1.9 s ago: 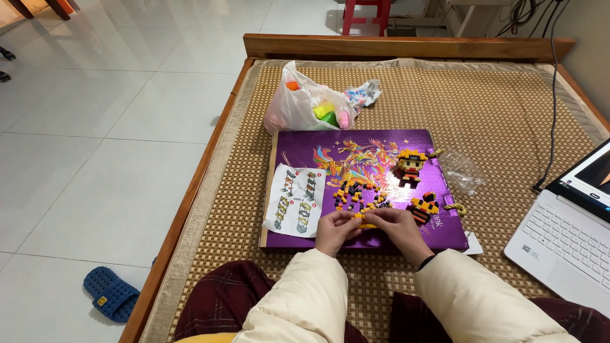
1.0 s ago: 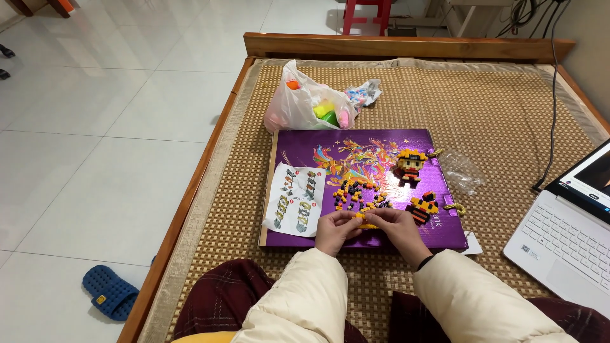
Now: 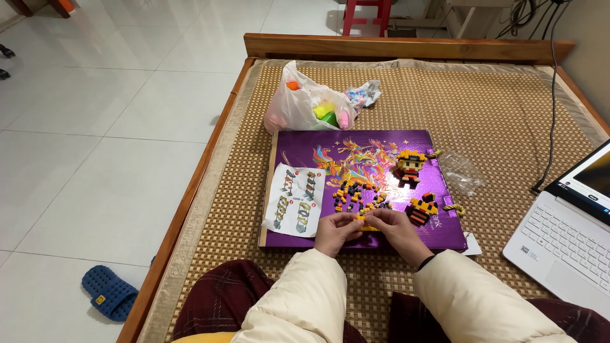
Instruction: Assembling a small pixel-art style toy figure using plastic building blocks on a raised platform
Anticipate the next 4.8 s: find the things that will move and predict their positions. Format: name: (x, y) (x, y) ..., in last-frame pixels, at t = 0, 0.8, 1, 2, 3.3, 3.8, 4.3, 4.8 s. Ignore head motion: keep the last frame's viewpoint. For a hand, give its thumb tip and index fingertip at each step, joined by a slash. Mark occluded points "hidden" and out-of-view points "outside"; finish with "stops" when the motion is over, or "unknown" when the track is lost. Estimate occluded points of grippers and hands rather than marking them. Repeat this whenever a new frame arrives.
right hand: (363, 217)/(360, 216) (345, 192)/(343, 187) (341, 192)/(339, 191) (373, 212)/(372, 205) (366, 217)/(364, 213) (364, 217)/(363, 213) (364, 226)/(366, 217) (365, 224)/(366, 218)

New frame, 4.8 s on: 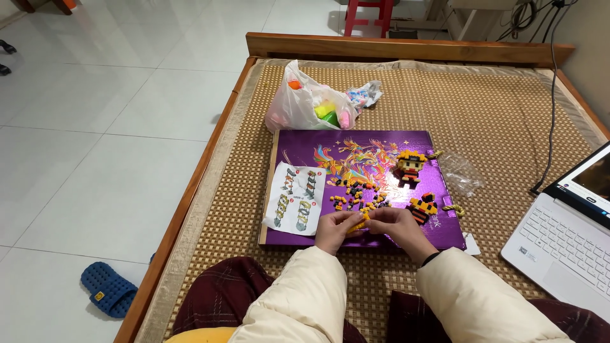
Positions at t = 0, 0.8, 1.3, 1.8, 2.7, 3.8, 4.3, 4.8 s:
left hand: (364, 215)/(360, 214) (366, 218)/(361, 214) (367, 220)/(363, 220) (371, 236)/(363, 223) (373, 228)/(367, 231) (372, 231)/(364, 242) stops
right hand: (364, 224)/(365, 217) (365, 223)/(366, 215) (355, 189)/(351, 184) (342, 185)/(344, 183) (376, 214)/(378, 206) (369, 218)/(362, 216) stops

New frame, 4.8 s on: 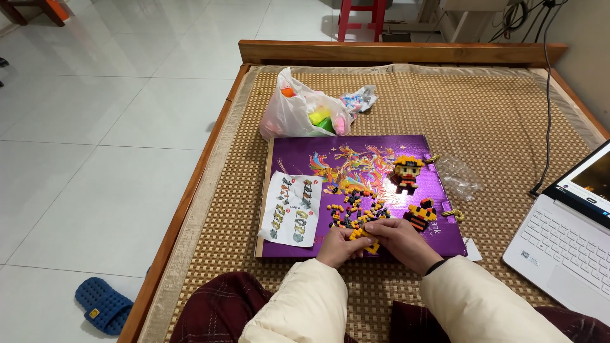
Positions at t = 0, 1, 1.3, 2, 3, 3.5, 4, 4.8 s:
yellow block assembly: (365, 239) (365, 239) (364, 239) (362, 242) (364, 230) (368, 224) (367, 223) (374, 210)
left hand: (372, 241)/(365, 251) (373, 240)/(363, 252) (371, 241)/(363, 252) (372, 242)/(365, 256) (357, 218)/(360, 228) (363, 226)/(361, 225) (361, 225)/(360, 223) (366, 214)/(364, 201)
right hand: (368, 227)/(361, 224) (368, 227)/(361, 226) (367, 228)/(361, 227) (367, 231)/(363, 231) (367, 222)/(364, 220) (372, 217)/(369, 215) (372, 217)/(372, 214) (370, 213)/(370, 205)

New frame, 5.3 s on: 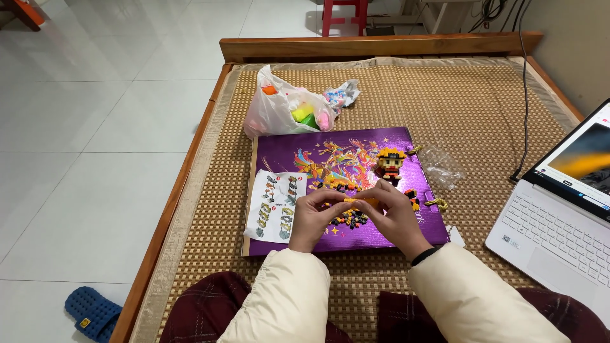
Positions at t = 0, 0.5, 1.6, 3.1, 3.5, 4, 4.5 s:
yellow block assembly: (355, 201) (354, 202) (355, 231) (357, 217) stops
left hand: (351, 205)/(347, 196) (354, 205)/(349, 197) (359, 225)/(350, 213) (360, 213)/(358, 210) stops
right hand: (356, 201)/(353, 197) (358, 201)/(355, 195) (374, 217)/(366, 213) (361, 202)/(357, 201) stops

